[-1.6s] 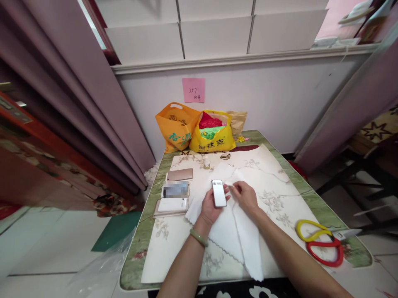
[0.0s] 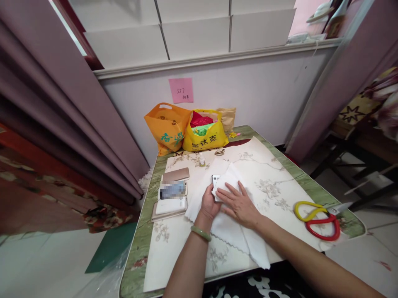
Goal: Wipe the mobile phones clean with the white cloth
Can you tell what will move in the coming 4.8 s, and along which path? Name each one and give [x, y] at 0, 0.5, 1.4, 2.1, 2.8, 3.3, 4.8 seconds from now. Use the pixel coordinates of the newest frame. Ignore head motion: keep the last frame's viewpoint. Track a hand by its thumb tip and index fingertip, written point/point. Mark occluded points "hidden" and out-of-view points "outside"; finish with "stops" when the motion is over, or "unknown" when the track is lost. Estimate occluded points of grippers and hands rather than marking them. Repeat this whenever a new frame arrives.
right hand: [223, 209]/[216, 193] [225, 220]/[219, 201] [218, 198]/[215, 181] [217, 194]/[215, 179] [218, 194]/[218, 179] [218, 211]/[214, 192] [220, 200]/[218, 183]

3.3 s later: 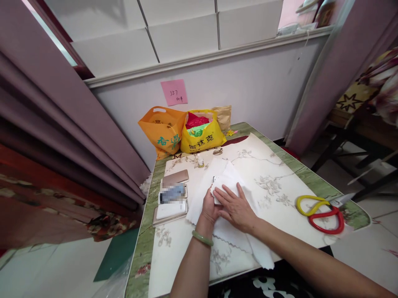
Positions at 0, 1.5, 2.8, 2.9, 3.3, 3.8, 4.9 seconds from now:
right hand: [218, 212]/[213, 193] [219, 201]/[217, 183] [216, 203]/[213, 186] [215, 194]/[214, 179] [223, 223]/[218, 203] [221, 208]/[218, 190] [218, 192]/[217, 177]

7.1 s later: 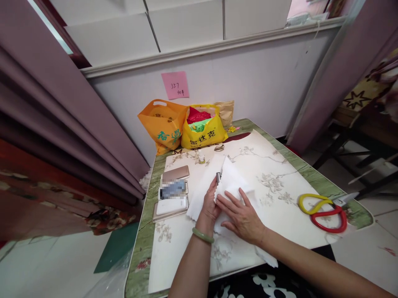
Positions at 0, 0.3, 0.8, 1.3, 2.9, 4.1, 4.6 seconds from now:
small silver mobile phone: [219, 183] [220, 192] [220, 189] [218, 187] [216, 185] [219, 188] [222, 188]
right hand: [222, 222]/[216, 202] [218, 193]/[214, 178] [221, 205]/[215, 189] [227, 218]/[221, 198] [225, 220]/[216, 203] [225, 209]/[219, 192] [246, 174]/[245, 172]

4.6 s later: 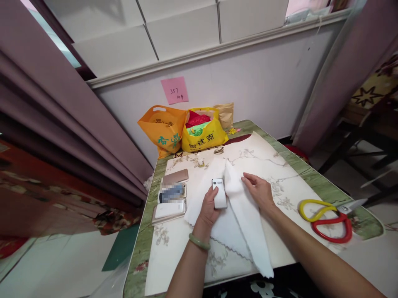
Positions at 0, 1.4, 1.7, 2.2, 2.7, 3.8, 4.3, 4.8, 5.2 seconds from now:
small silver mobile phone: [219, 193] [224, 187] [226, 187] [226, 184] [221, 183] [220, 186] stops
white cloth: [235, 222] [244, 212] [243, 215] [240, 217] [238, 218] [238, 219] [236, 216] [236, 221] [238, 225]
left hand: [219, 188]/[221, 183] [222, 178]/[223, 176] [229, 178]/[230, 178] [227, 180]/[227, 178] [221, 178]/[221, 180] [223, 181]/[221, 178] [222, 182]/[220, 178] [222, 182]/[220, 178] [222, 186]/[220, 180]
right hand: [243, 179]/[243, 176] [259, 161]/[252, 166] [239, 174]/[237, 182] [231, 182]/[236, 184] [232, 183]/[230, 182] [254, 205]/[254, 203] [264, 240]/[273, 237] [284, 257]/[286, 258] [235, 180]/[236, 183]

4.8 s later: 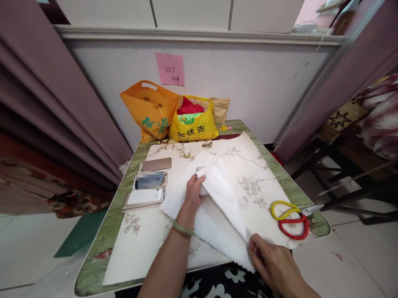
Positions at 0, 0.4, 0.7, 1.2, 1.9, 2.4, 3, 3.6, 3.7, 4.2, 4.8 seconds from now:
small silver mobile phone: [203, 180] [200, 180] [207, 179] [220, 172] [216, 174] [217, 174] [215, 175] stops
left hand: [205, 176]/[204, 172] [204, 180]/[203, 174] [209, 184]/[209, 174] [216, 181]/[218, 182] [213, 179]/[214, 180] [214, 180]/[213, 182] [214, 181]/[213, 183] stops
right hand: [251, 251]/[253, 252] [219, 175]/[219, 178] [208, 181]/[210, 180] [227, 168]/[222, 173] [223, 169]/[221, 172] [221, 171]/[221, 172] [224, 168]/[221, 174] [224, 170]/[220, 175] [224, 169]/[220, 175] [224, 169]/[221, 174] [216, 174]/[218, 173]

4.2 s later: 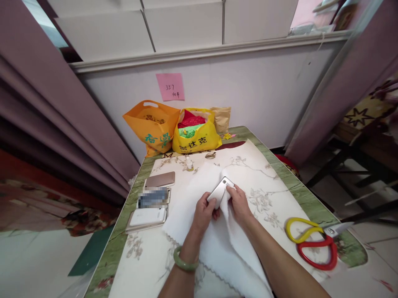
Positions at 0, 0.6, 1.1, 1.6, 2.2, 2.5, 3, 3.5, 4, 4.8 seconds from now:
small silver mobile phone: [220, 192] [220, 194] [210, 195] [213, 195] [211, 194] [215, 196] [210, 194] [217, 199] [217, 196] [206, 193]
left hand: [217, 198]/[217, 200] [218, 197]/[219, 202] [211, 195]/[211, 199] [214, 196]/[212, 201] [206, 193]/[209, 201] [211, 195]/[212, 203] [205, 194]/[207, 201] [214, 196]/[213, 206] [213, 195]/[214, 205] [207, 194]/[209, 195]
right hand: [228, 185]/[225, 190] [219, 191]/[222, 188] [223, 190]/[229, 184] [218, 192]/[224, 199] [217, 198]/[218, 197] [218, 195]/[220, 198] [212, 205]/[215, 202] [223, 189]/[223, 195] [219, 192]/[222, 197] [217, 196]/[218, 200]

